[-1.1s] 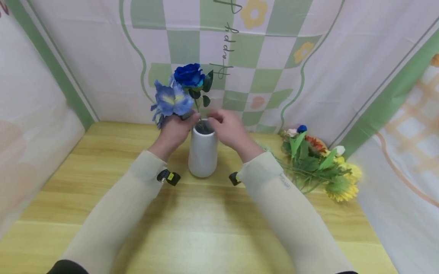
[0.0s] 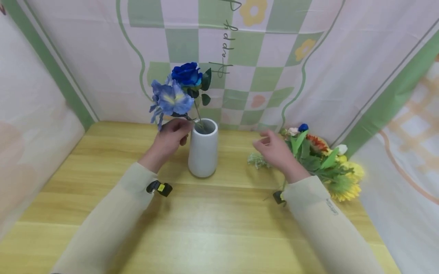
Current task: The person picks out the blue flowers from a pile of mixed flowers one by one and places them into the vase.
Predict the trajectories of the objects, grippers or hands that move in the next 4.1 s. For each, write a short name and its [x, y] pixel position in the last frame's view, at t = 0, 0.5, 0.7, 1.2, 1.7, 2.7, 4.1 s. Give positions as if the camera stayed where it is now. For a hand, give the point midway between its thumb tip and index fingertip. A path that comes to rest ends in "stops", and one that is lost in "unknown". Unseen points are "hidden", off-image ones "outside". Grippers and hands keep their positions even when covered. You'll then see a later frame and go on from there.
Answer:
blue tulip: [300, 139] [300, 139] [300, 139] [300, 139] [300, 139] [291, 140] [270, 106]
left hand: [200, 127] [189, 146] [181, 151] [174, 158] [173, 165] [167, 169] [197, 179]
right hand: [266, 137] [287, 141] [297, 144] [305, 157] [300, 174] [301, 172] [264, 160]

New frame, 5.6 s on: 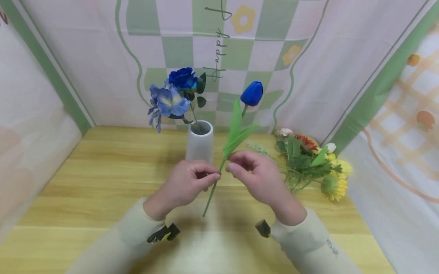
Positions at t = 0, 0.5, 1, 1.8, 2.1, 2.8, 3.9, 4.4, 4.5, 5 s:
blue tulip: [233, 137] [230, 146] [215, 137] [198, 73] [198, 60] [138, 77] [147, 107] [151, 101] [152, 100] [157, 95]
left hand: [230, 178] [229, 178] [221, 169] [215, 112] [213, 95] [181, 101] [188, 121] [190, 120] [192, 121] [194, 119]
right hand: [236, 164] [235, 165] [236, 174] [227, 191] [227, 193] [226, 197] [226, 201] [227, 198] stops

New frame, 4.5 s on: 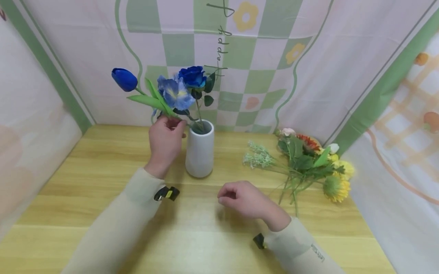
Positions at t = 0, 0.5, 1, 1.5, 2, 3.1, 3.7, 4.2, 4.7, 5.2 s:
blue tulip: [152, 99] [157, 94] [157, 96] [168, 99] stops
left hand: [192, 121] [195, 119] [192, 117] [197, 122] [197, 123] [162, 149] [155, 157] [155, 160] unknown
right hand: [228, 199] [228, 199] [227, 199] [228, 199] [230, 199] [264, 190] [301, 174] [338, 174] [349, 170] [311, 160]

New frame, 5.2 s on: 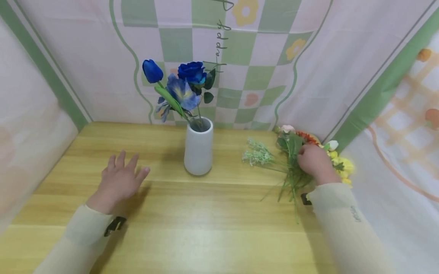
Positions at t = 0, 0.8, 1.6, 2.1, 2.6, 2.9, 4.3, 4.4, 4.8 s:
pink peony stem: [287, 131] [289, 137] [307, 113] [324, 97] [306, 98] [274, 111] [232, 130] [225, 133] [224, 130]
right hand: [311, 157] [302, 163] [313, 136] [316, 125] [295, 132] [263, 147] [226, 181] [226, 183] [224, 179]

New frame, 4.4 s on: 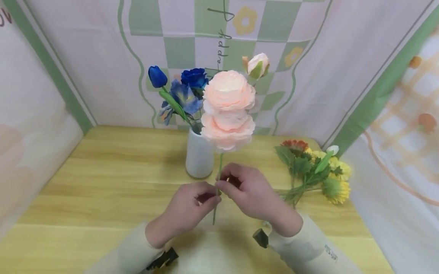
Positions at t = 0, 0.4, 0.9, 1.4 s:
pink peony stem: [226, 135] [225, 132] [193, 58] hidden
left hand: [228, 197] [228, 184] [212, 121] unknown
right hand: [227, 183] [225, 179] [230, 160] unknown

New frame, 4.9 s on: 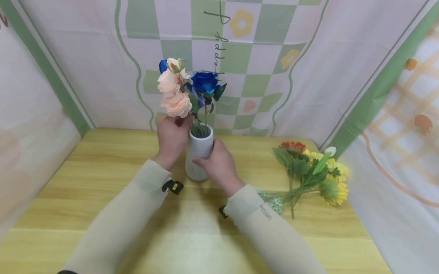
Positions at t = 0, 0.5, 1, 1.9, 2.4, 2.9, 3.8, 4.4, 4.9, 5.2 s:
orange sunflower: [293, 155] [293, 155] [293, 155] [293, 155] [293, 155] [293, 155] [300, 140] [306, 130] [288, 118] [266, 121]
left hand: [200, 116] [200, 121] [199, 125] [202, 143] [195, 157] [170, 165] [164, 177] [168, 179] [176, 179] [189, 184]
right hand: [211, 149] [210, 150] [210, 150] [222, 154] [259, 169] [300, 178] unknown

